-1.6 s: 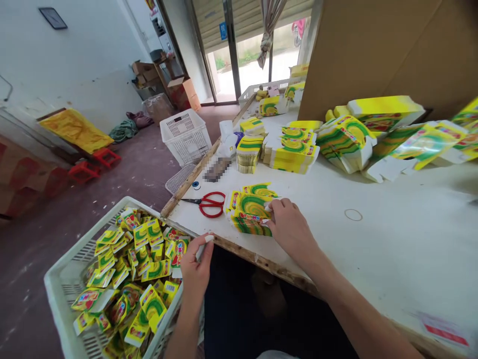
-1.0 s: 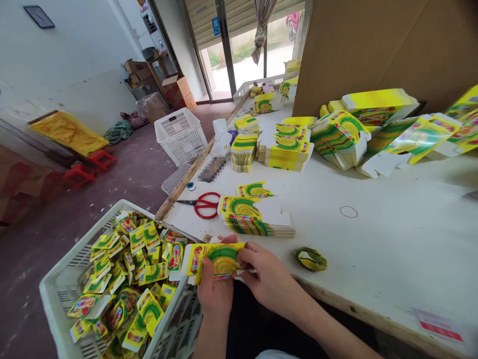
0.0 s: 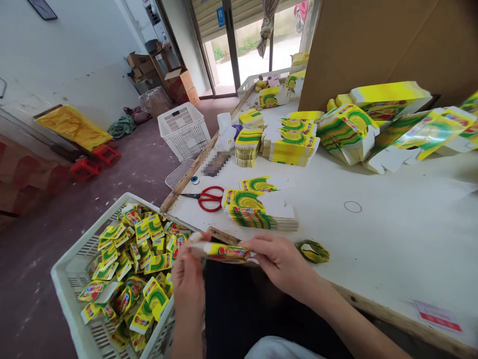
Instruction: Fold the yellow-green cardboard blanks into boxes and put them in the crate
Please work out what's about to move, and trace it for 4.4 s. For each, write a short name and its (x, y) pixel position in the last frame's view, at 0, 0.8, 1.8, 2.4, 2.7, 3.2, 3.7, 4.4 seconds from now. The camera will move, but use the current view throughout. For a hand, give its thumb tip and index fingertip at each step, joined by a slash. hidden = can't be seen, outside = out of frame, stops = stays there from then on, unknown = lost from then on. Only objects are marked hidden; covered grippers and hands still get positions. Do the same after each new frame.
yellow-green cardboard box: (223, 251) (246, 265) (236, 251) (148, 233) stops
yellow-green cardboard box: hidden hidden (249, 203) (248, 200) (228, 240) (211, 254) (219, 254) (244, 268)
left hand: (187, 250)/(197, 239) (252, 279)/(245, 249) (241, 266)/(228, 239) (199, 243)/(196, 239) (220, 261)/(217, 234) (192, 265)/(213, 244) (180, 257)/(187, 237) (250, 275)/(239, 253)
right hand: (254, 249)/(235, 254) (239, 260)/(227, 237) (245, 265)/(236, 234) (269, 211)/(263, 206) (257, 242)/(254, 242) (239, 272)/(228, 255) (254, 244)/(237, 248) (237, 255)/(228, 245)

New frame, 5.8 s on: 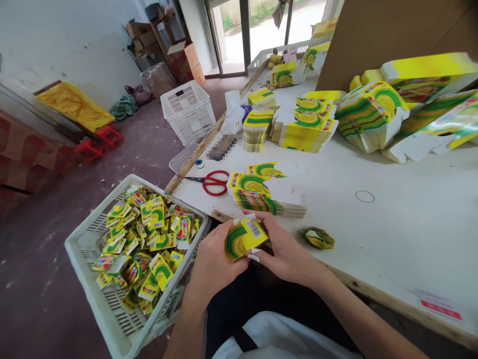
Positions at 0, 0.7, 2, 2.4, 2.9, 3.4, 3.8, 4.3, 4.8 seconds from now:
yellow-green cardboard box: (245, 237) (160, 239) (160, 239) (160, 239) (160, 239) (160, 239) (160, 239) hidden hidden
yellow-green cardboard box: (254, 186) (254, 184) (227, 236) (238, 246) (241, 248) (239, 245) (237, 239) (150, 222) (155, 233)
yellow-green cardboard box: hidden hidden hidden hidden hidden hidden (254, 186) (252, 186) (222, 232)
left hand: (244, 253)/(241, 224) (199, 229)/(177, 221) (196, 231)/(207, 221) (249, 262)/(237, 228) (250, 257)/(242, 241) (241, 259)/(235, 235) (244, 257)/(238, 230) (184, 228)/(149, 227) (217, 244)/(219, 222)
right hand: (251, 250)/(244, 217) (268, 197)/(267, 188) (252, 239)/(243, 242) (249, 245)/(231, 238) (237, 252)/(225, 221) (256, 250)/(234, 241) (253, 253)/(237, 243) (269, 197)/(267, 189) (251, 236)/(247, 233)

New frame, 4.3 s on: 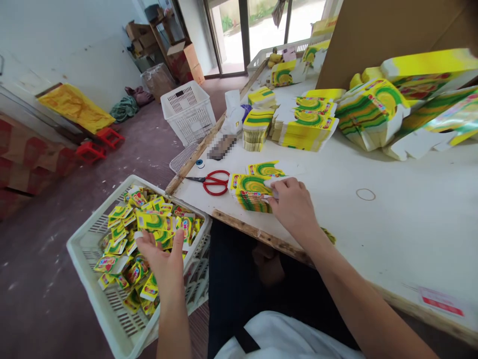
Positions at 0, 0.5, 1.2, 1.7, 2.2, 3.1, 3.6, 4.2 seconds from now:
yellow-green cardboard box: (151, 220) (155, 231) stops
yellow-green cardboard box: (252, 184) (223, 231) (224, 239) (240, 248) (242, 243) (242, 244) (164, 212) (164, 212)
yellow-green cardboard box: hidden hidden hidden hidden hidden (255, 186) (251, 185) (199, 244)
left hand: (185, 226)/(150, 225) (218, 242)/(219, 220) (215, 229)/(217, 231) (252, 262)/(242, 229) (251, 257)/(240, 232) (246, 263)/(240, 232) (200, 230)/(174, 225) (182, 231)/(204, 231)
right hand: (270, 196)/(268, 187) (252, 234)/(248, 231) (243, 242)/(240, 246) (250, 243)/(239, 224) (236, 253)/(222, 224) (254, 254)/(241, 242) (267, 197)/(260, 184) (225, 281)/(215, 253)

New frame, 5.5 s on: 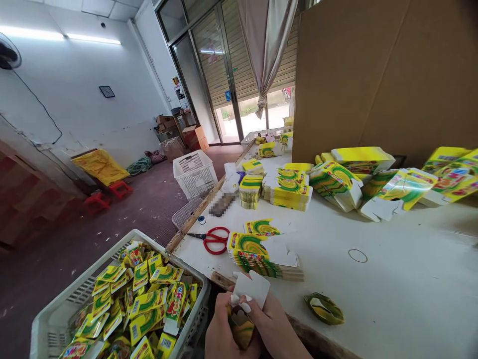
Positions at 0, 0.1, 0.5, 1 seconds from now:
yellow-green cardboard box: (243, 314) (236, 314) (234, 310) (239, 315)
right hand: (239, 294)/(227, 268) (233, 322)/(218, 286) (246, 314)/(224, 299) (262, 327)/(238, 325)

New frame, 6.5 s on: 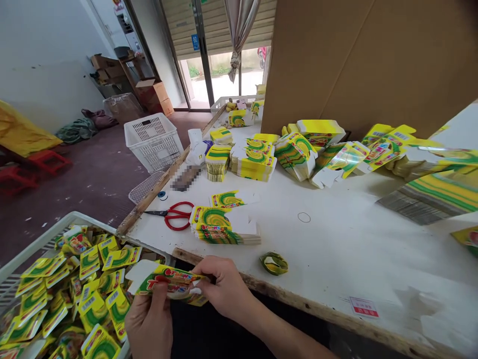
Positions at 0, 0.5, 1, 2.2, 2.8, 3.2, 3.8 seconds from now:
yellow-green cardboard box: (169, 282) (183, 291) (198, 291) (196, 296) (187, 278) (187, 288) hidden
left hand: (166, 273)/(160, 279) (189, 297)/(176, 266) (204, 296)/(191, 273) (201, 315)/(185, 276) (174, 282)/(163, 270) (174, 285)/(165, 275) unknown
right hand: (197, 283)/(184, 284) (192, 293)/(174, 282) (189, 283)/(180, 263) (216, 297)/(198, 305) (208, 284)/(196, 274) (214, 291)/(199, 288) (230, 235)/(226, 221)

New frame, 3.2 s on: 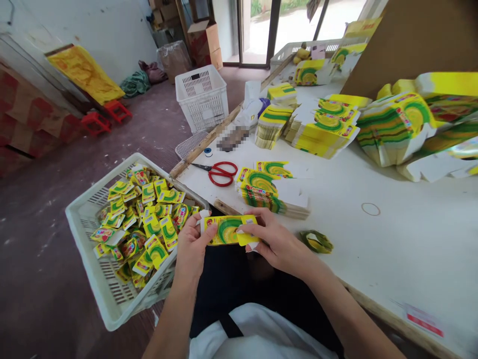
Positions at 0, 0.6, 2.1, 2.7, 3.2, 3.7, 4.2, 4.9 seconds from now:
yellow-green cardboard box: (261, 182) (261, 181) (228, 224) (247, 244) (241, 233) (237, 236) (162, 205) (157, 210)
yellow-green cardboard box: hidden hidden hidden hidden hidden (259, 183) (257, 181) (209, 229)
right hand: (251, 240)/(238, 232) (276, 199)/(274, 183) (255, 229)/(246, 231) (245, 228)/(241, 206) (252, 235)/(232, 218) (250, 245)/(241, 237) (274, 198)/(272, 181) (236, 253)/(232, 230)

